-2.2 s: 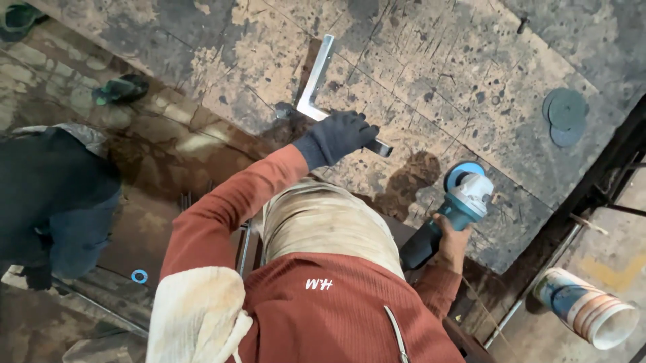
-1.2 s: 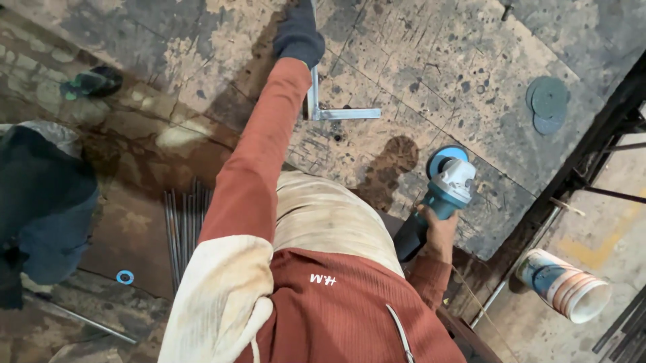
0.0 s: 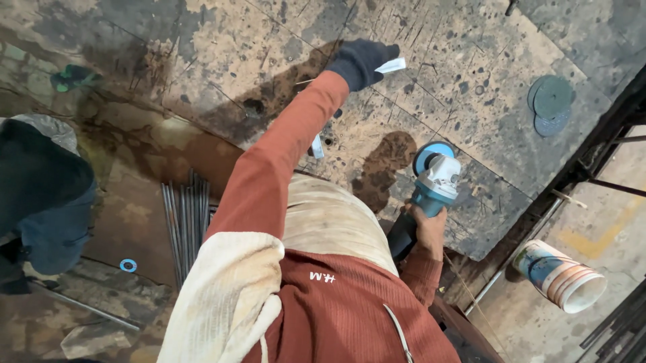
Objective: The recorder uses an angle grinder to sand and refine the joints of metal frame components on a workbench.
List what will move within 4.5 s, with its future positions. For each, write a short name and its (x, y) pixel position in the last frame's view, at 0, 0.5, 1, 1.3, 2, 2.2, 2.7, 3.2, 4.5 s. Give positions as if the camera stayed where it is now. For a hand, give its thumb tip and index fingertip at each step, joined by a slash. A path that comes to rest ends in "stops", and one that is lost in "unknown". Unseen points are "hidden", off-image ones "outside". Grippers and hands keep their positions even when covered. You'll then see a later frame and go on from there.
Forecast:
L-shaped metal tube piece: (385, 69) (322, 86) (295, 99) (278, 86) (204, 76) stops
blue angle grinder: (432, 192) (418, 178) (402, 155) (401, 149) (340, 121) stops
left hand: (381, 71)/(392, 53) (313, 126)/(292, 119) (332, 160)/(337, 141) (336, 147)/(345, 129) (356, 135)/(365, 131) (353, 135)/(362, 129) (355, 135)/(363, 137) (354, 139)/(364, 136) (355, 143)/(360, 132)
right hand: (411, 206)/(421, 194) (401, 194)/(417, 182) (385, 178)/(393, 161) (383, 171)/(399, 151) (330, 147)/(336, 120) stops

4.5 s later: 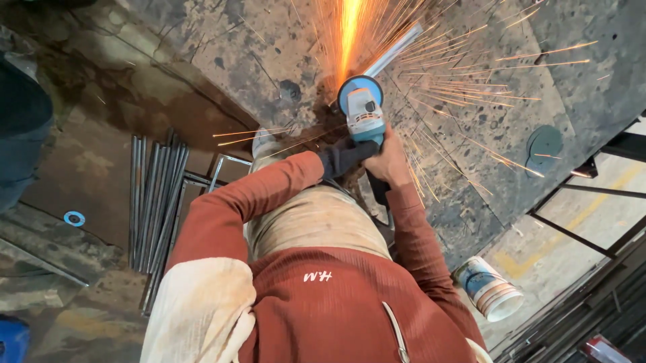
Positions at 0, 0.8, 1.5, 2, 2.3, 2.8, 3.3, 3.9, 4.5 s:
blue angle grinder: (367, 126) (367, 126) (370, 161) (369, 159) (370, 155) (371, 160) (377, 163) stops
left hand: (372, 148)/(377, 137) (372, 150)/(378, 141) (374, 181)/(376, 183) (376, 179)/(377, 181) (377, 176)/(379, 176) (376, 182)/(379, 183) (383, 182)/(382, 189) (381, 188)/(388, 188) (382, 188)/(388, 185)
right hand: (361, 149)/(369, 121) (362, 151)/(379, 122) (362, 189)/(375, 164) (360, 187)/(362, 162) (360, 184)/(362, 160) (363, 190)/(363, 170) (368, 191)/(376, 170) (367, 193)/(367, 173) (367, 191)/(368, 170)

